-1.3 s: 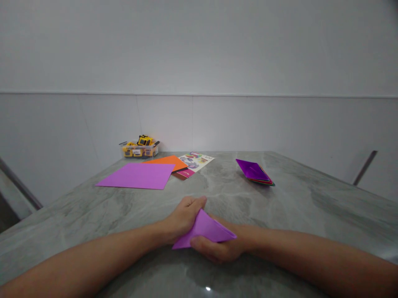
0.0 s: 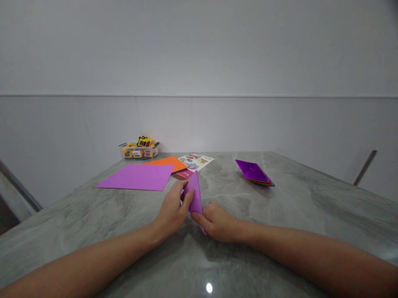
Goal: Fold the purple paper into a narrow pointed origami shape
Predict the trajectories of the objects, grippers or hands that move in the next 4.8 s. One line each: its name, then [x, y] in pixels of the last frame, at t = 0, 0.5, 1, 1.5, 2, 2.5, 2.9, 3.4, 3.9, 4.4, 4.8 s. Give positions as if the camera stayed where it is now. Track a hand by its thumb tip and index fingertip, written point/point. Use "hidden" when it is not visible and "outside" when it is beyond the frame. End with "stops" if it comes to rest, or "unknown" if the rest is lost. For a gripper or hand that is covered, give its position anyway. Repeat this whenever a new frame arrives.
folded purple paper: [195, 198] [190, 198] [193, 204] [193, 210] [193, 211] [193, 211] [193, 209] [191, 212] [190, 221] stops
left hand: [194, 192]/[193, 186] [195, 196]/[193, 189] [197, 194]/[196, 188] [198, 201]/[198, 183] [194, 207]/[200, 186] [189, 210]/[204, 197] [187, 209]/[200, 194] [184, 209]/[193, 205] [182, 213]/[190, 216] [184, 218]/[199, 214] [193, 211]/[198, 212]
right hand: [193, 216]/[202, 233] [193, 226]/[202, 231] [194, 210]/[199, 215] [196, 209]/[191, 196] [199, 209]/[193, 198] [203, 209]/[194, 199] [204, 208]/[196, 181] [205, 212]/[189, 190] [204, 215]/[184, 209] [195, 237]/[186, 230] [196, 223]/[192, 217]

